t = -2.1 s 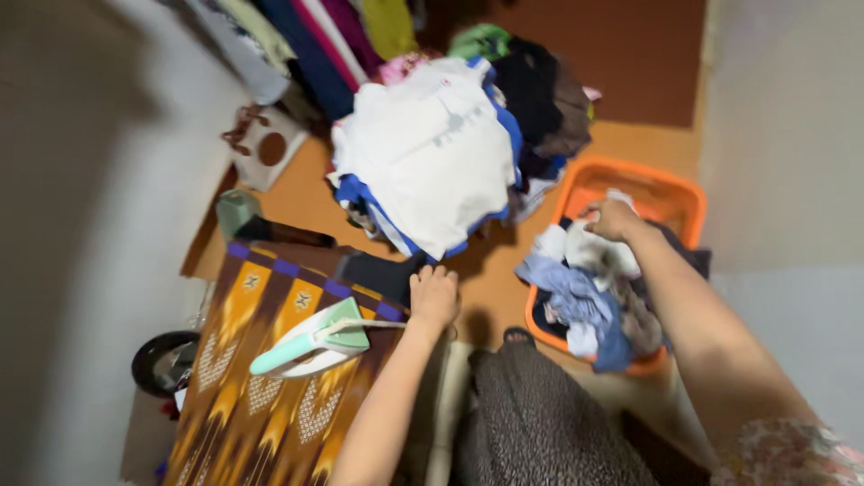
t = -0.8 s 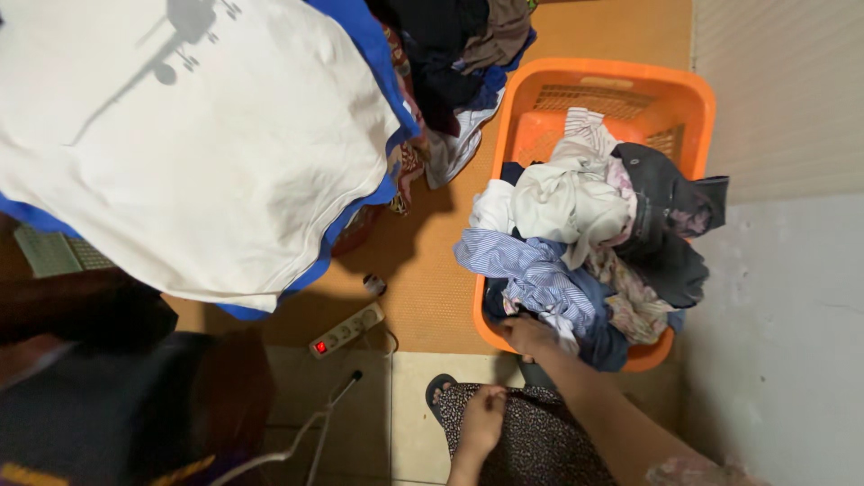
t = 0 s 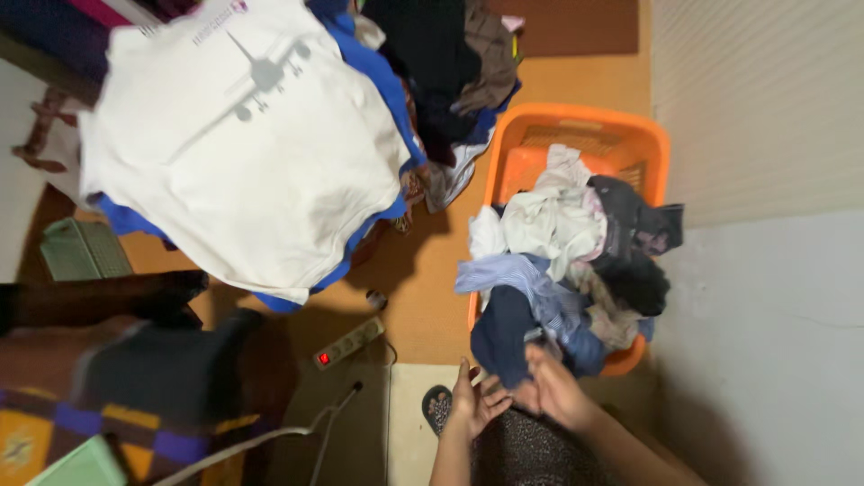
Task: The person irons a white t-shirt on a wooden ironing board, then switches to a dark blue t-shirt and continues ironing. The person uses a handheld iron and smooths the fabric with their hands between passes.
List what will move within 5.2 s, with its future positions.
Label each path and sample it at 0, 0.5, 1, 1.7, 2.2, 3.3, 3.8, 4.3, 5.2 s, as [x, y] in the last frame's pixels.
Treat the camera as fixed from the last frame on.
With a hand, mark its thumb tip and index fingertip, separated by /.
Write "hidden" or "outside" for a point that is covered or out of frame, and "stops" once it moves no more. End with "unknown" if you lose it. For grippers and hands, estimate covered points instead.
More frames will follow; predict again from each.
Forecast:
navy blue t-shirt: [505, 335] [409, 339] [340, 420] outside outside outside outside outside outside
left hand: [464, 364]/[484, 367] [427, 374]/[424, 345] outside/[360, 471] outside outside outside outside outside outside
right hand: [535, 358]/[522, 357] [516, 444]/[487, 417] [385, 411]/[387, 387] outside outside outside outside outside outside

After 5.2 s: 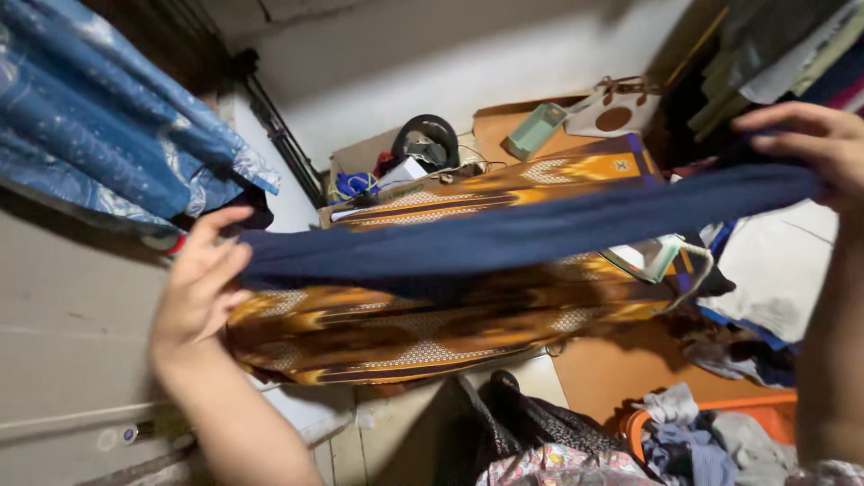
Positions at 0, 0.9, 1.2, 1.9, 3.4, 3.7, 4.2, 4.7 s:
navy blue t-shirt: [499, 238] [445, 268] [442, 245] [374, 106] [457, 242] [444, 136] [444, 252] [448, 273]
left hand: [245, 250]/[243, 211] [411, 358]/[403, 342] [364, 287]/[356, 286] [210, 91]/[196, 76] [344, 256]/[348, 257] [282, 117]/[288, 120] [319, 277]/[310, 279] [397, 346]/[408, 309]
right hand: [764, 149]/[750, 135] [543, 289]/[524, 268] [557, 194]/[556, 187] [538, 21]/outside [588, 244]/[586, 255] [616, 95]/[604, 106] [573, 279]/[576, 287] [561, 313]/[580, 304]

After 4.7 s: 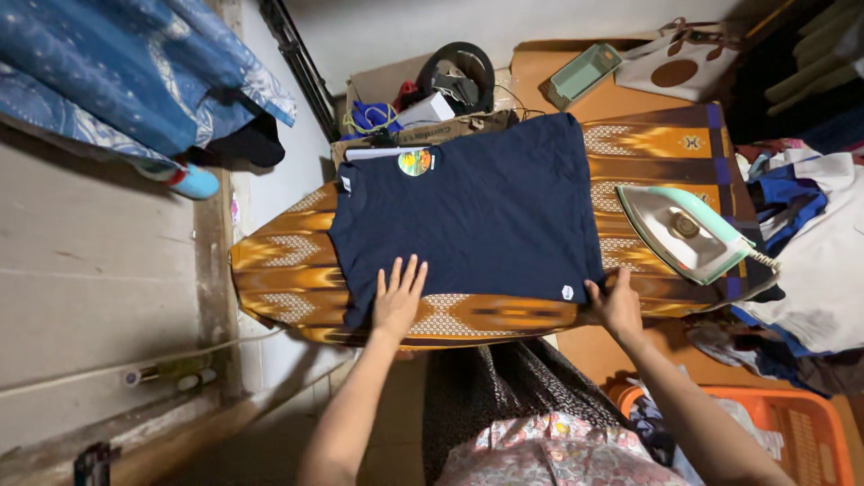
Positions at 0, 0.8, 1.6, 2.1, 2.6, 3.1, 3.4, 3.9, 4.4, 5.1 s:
navy blue t-shirt: [473, 223] [456, 225] [435, 196] [426, 194] [434, 198] [450, 198] [439, 199] [435, 216] [470, 134] [470, 134]
mint green and white iron: [686, 232] [652, 228] [353, 236] [425, 241] [411, 250] [386, 202] [418, 245] [463, 187] [528, 255] [475, 266]
left hand: [408, 293]/[425, 257] [339, 257]/[330, 265] [351, 263]/[345, 267] [352, 264]/[352, 275] [347, 243]/[343, 255] [339, 237]/[337, 244] [338, 236]/[339, 242] [340, 237]/[339, 244] [436, 299]/[425, 282] [402, 302]/[407, 292]
right hand: [587, 282]/[610, 275] [654, 208]/[671, 190] [337, 245]/[347, 229] [415, 250]/[419, 228] [397, 257]/[400, 237] [371, 197]/[388, 184] [407, 247]/[417, 234] [451, 175]/[468, 164] [516, 254]/[532, 241] [450, 278]/[461, 263]

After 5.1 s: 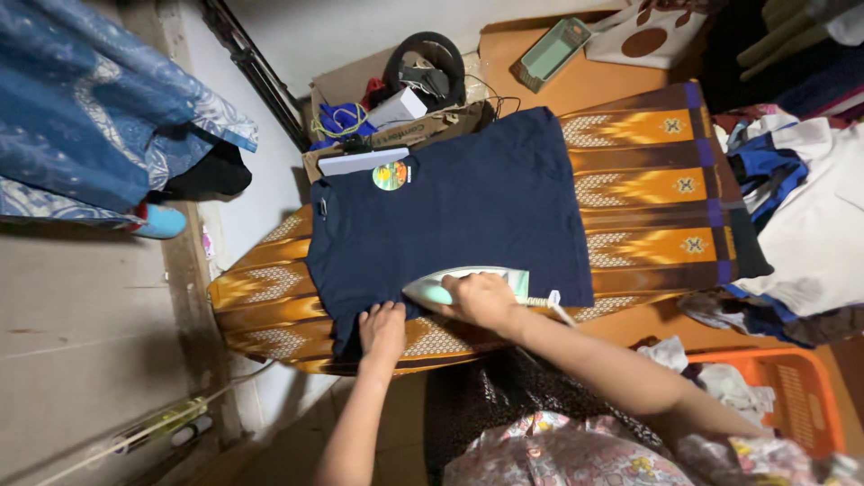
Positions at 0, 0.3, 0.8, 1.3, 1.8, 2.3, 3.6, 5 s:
mint green and white iron: [466, 290] [556, 264] [478, 229] [581, 172] [541, 223] [512, 202] [581, 179] [632, 223]
left hand: [395, 326]/[399, 315] [407, 295]/[400, 284] [430, 239]/[407, 204] [428, 239]/[406, 204] [428, 235]/[407, 201] [428, 232]/[405, 198] [429, 234]/[407, 199] [331, 286]/[336, 302]
right hand: [442, 303]/[452, 285] [541, 260]/[560, 239] [461, 227]/[481, 219] [582, 145]/[608, 146] [536, 212]/[562, 213] [500, 202]/[518, 193] [577, 156]/[598, 161] [486, 260]/[480, 270]

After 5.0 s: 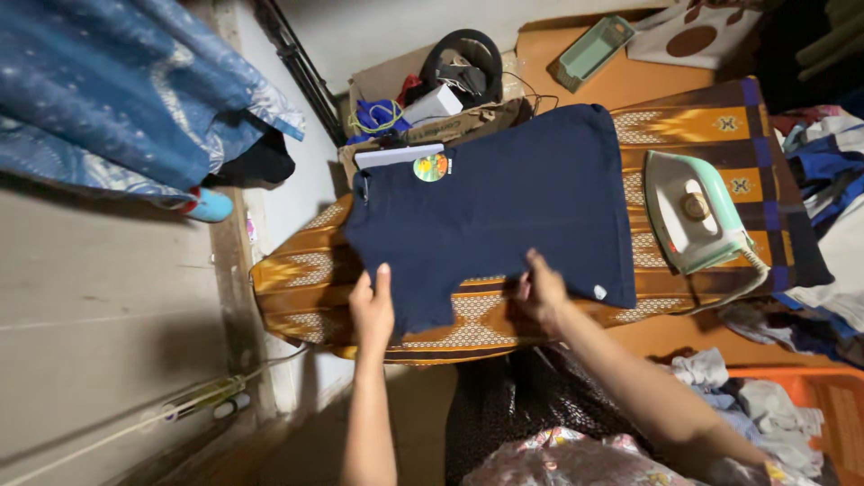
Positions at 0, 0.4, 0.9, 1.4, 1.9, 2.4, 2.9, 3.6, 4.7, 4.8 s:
mint green and white iron: [697, 213] [697, 213] [697, 213] [697, 213] [696, 214] [523, 292] [557, 306] [521, 321] [484, 331] [479, 324]
left hand: [386, 266]/[388, 283] [480, 302]/[476, 296] [445, 293]/[445, 306] [419, 256]/[415, 258] [418, 243]/[415, 241] [417, 236]/[412, 231] [479, 324]/[481, 334] [416, 253]/[413, 262] [413, 242]/[411, 247] [414, 240]/[411, 247]
right hand: [533, 250]/[526, 260] [552, 224]/[536, 249] [522, 295]/[528, 280] [586, 286]/[588, 253] [696, 180]/[715, 184] [498, 295]/[512, 278] [540, 313]/[551, 290] [500, 333]/[506, 311] [471, 353]/[475, 325] [465, 344]/[475, 323]

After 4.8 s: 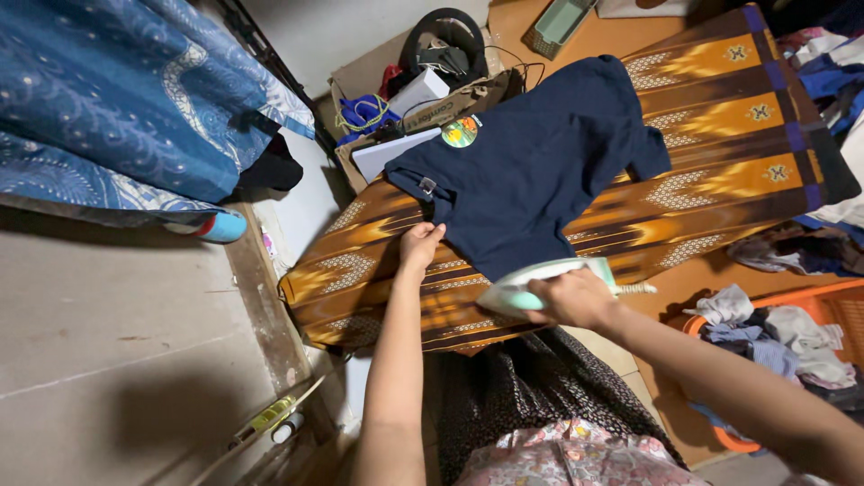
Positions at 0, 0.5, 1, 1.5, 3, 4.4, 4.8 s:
navy blue t-shirt: [527, 175] [524, 166] [524, 170] [543, 165] [574, 242] [552, 235] [540, 234]
mint green and white iron: [548, 290] [587, 254] [754, 192] [780, 161] [780, 161] [780, 161] [760, 161]
left hand: [445, 225]/[443, 233] [442, 226]/[441, 229] [476, 233]/[472, 237] [458, 215]/[463, 221] [459, 347]/[442, 345] [402, 200]/[394, 216] [406, 272]/[402, 273]
right hand: [531, 315]/[534, 293] [567, 271]/[573, 250] [738, 177]/[761, 161] [656, 182]/[662, 136] [740, 286]/[730, 266] [663, 97]/[684, 76] [752, 150]/[768, 141]

